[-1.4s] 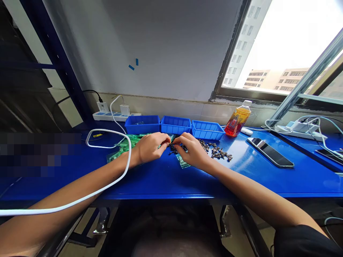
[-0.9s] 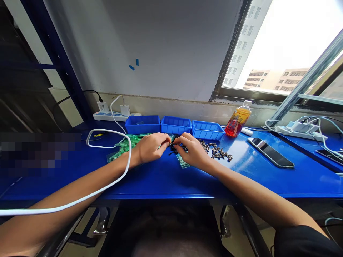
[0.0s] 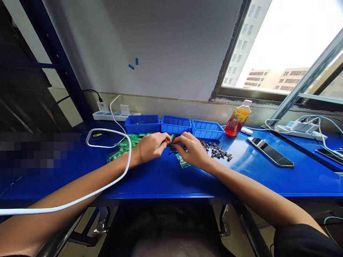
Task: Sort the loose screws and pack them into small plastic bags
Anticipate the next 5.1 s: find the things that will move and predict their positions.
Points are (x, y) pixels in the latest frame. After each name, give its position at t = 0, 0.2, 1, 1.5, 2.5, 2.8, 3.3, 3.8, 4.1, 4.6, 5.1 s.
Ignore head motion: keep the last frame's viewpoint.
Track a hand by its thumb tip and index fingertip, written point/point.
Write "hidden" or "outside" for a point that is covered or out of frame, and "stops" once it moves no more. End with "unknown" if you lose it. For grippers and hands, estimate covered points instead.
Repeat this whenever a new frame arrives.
left hand: (167, 142)/(170, 143) (167, 142)/(169, 144) (167, 141)/(169, 143) (167, 142)/(169, 144) (170, 141)/(170, 143) (171, 141)/(171, 144) (173, 143)/(172, 146) (174, 144)/(171, 147) stops
right hand: (175, 145)/(173, 146) (175, 145)/(172, 146) (173, 146)/(172, 147) (173, 146)/(172, 147) (176, 143)/(174, 145) (175, 143)/(174, 145) (175, 144)/(177, 151) stops

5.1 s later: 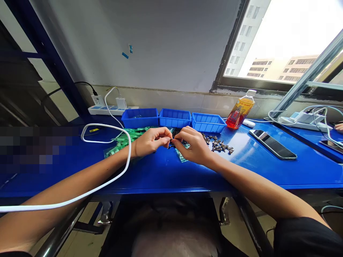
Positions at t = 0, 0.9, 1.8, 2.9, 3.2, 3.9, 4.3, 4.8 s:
right hand: (173, 140)/(176, 146) (173, 140)/(176, 146) (173, 140)/(177, 146) (176, 136)/(172, 139) (176, 136)/(172, 139) (175, 138)/(171, 139) (176, 137)/(171, 139) (175, 140)/(171, 141)

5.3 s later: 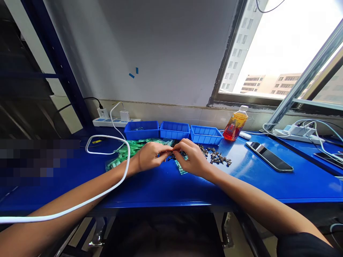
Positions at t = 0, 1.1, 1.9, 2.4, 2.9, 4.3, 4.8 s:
left hand: (169, 153)/(175, 155) (169, 151)/(175, 154) (169, 151)/(173, 154) (170, 151)/(173, 155) (170, 152)/(171, 156) (169, 151)/(169, 154) (169, 152)/(168, 153)

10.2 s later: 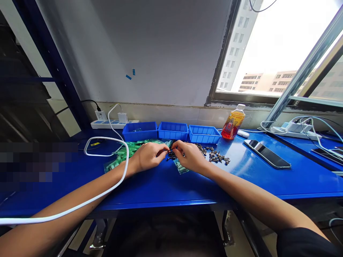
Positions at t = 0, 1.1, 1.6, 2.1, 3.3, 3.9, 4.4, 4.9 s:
right hand: (175, 150)/(171, 151) (174, 151)/(173, 153) (173, 150)/(172, 153) (175, 151)/(172, 151) (174, 150)/(173, 152) (173, 149)/(175, 154) (173, 149)/(174, 152) (173, 148)/(179, 155)

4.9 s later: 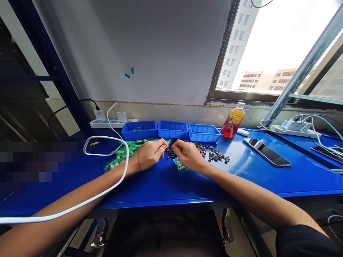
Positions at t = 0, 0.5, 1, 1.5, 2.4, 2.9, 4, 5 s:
small dark screw: (170, 147) (170, 147) (170, 149) (170, 148) (170, 148) (171, 147) (191, 130) hidden
left hand: (165, 147)/(166, 151) (165, 146)/(164, 152) (164, 146)/(164, 151) (165, 146)/(164, 151) (165, 147)/(164, 151) (168, 151)/(166, 152) (167, 159)/(167, 159) (168, 158)/(166, 158)
right hand: (172, 147)/(179, 154) (172, 147)/(179, 154) (171, 149)/(174, 154) (172, 149)/(171, 153) (172, 148)/(172, 151) (172, 147)/(174, 153) (194, 131)/(191, 131) (192, 130)/(190, 130)

